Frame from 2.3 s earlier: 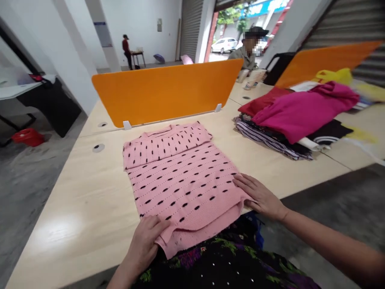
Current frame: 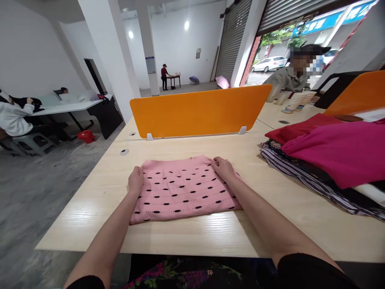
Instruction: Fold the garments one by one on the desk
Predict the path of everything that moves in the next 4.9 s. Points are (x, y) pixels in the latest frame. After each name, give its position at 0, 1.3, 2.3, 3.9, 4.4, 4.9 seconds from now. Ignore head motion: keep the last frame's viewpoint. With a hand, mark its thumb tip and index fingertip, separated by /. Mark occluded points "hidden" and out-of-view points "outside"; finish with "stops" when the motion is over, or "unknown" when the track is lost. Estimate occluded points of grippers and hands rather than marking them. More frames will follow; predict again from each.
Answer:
light pink sweater with black dashes: (183, 189) (192, 188) (157, 198) outside hidden hidden
left hand: (141, 168)/(142, 172) (181, 176)/(177, 168) (176, 228)/(178, 212) outside unknown

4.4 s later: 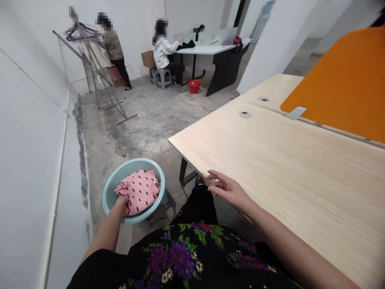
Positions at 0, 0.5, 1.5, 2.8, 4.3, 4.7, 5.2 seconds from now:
right hand: (210, 187)/(207, 171) (315, 204)/(309, 201) unknown

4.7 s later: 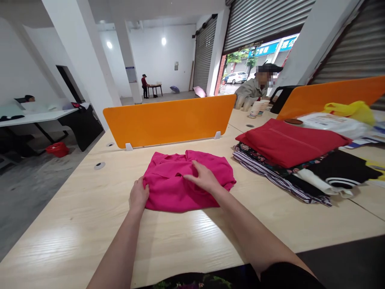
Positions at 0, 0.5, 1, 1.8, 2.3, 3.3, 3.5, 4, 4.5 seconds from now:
magenta button-up shirt: (186, 181) (181, 205) (181, 217) (178, 221) (174, 223) (170, 219) (169, 220) (160, 213) (158, 215)
left hand: (146, 183)/(144, 177) (144, 179)/(139, 176) (143, 185)/(143, 180) (158, 195)/(163, 190) (32, 258)/(40, 241) (106, 205)/(103, 194) (111, 209)/(107, 205) (103, 220)/(96, 225) (107, 222)/(105, 217)
right hand: (190, 171)/(192, 164) (213, 265)/(193, 262) (191, 181)/(184, 177) (186, 178)/(181, 175) (201, 164)/(198, 163) (190, 178)/(195, 168) (200, 181)/(206, 171) (193, 164)/(190, 162) (191, 272)/(177, 269)

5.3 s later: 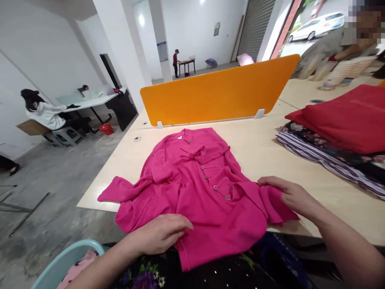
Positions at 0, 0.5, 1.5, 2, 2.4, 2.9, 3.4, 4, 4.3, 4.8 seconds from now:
magenta button-up shirt: (192, 193) (196, 185) (193, 184) (190, 178) (193, 173) (191, 176) (197, 176) (194, 178) (197, 177) (197, 174)
left hand: (183, 237)/(193, 243) (158, 172)/(154, 170) (158, 150)/(162, 148) (158, 139)/(159, 136) (156, 194)/(150, 189) (116, 190)/(105, 194) (174, 202)/(170, 175) (163, 213)/(161, 210) (167, 221)/(167, 223) (173, 219)/(173, 216)
right hand: (264, 188)/(258, 185) (245, 167)/(234, 162) (207, 171)/(206, 172) (209, 170)/(205, 168) (208, 169)/(206, 169) (208, 169)/(205, 168) (208, 170)/(206, 168) (215, 209)/(200, 191) (205, 222)/(200, 223) (192, 162)/(195, 162)

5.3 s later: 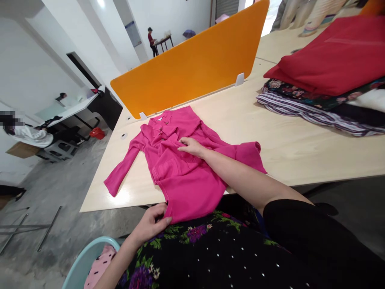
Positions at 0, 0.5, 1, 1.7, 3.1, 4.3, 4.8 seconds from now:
left hand: (173, 215)/(167, 220) (170, 220)/(170, 221) (158, 173)/(155, 166) (163, 190)/(162, 178) (186, 207)/(186, 204) (199, 167)/(198, 161) (200, 167)/(201, 156)
right hand: (178, 149)/(180, 147) (198, 186)/(200, 182) (216, 190)/(210, 197) (211, 183)/(205, 174) (240, 205)/(236, 208) (191, 149)/(190, 152) (197, 102)/(198, 106)

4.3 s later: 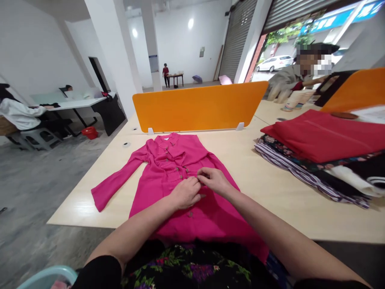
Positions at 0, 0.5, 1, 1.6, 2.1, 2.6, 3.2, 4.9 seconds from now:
magenta button-up shirt: (183, 185) (184, 180) (184, 178) (177, 179) (183, 183) (179, 185) (178, 185) (179, 182)
left hand: (203, 196)/(202, 189) (203, 196)/(204, 185) (204, 196)/(205, 185) (195, 188)/(197, 178) (180, 173)/(181, 174) (176, 158)/(172, 157) (169, 149)/(168, 149) (179, 142)/(179, 138)
right hand: (200, 176)/(197, 178) (208, 134)/(207, 137) (192, 137)/(190, 139) (174, 137)/(173, 137) (187, 145)/(189, 141) (187, 143)/(186, 142) (186, 144)/(185, 142) (184, 145)/(182, 141)

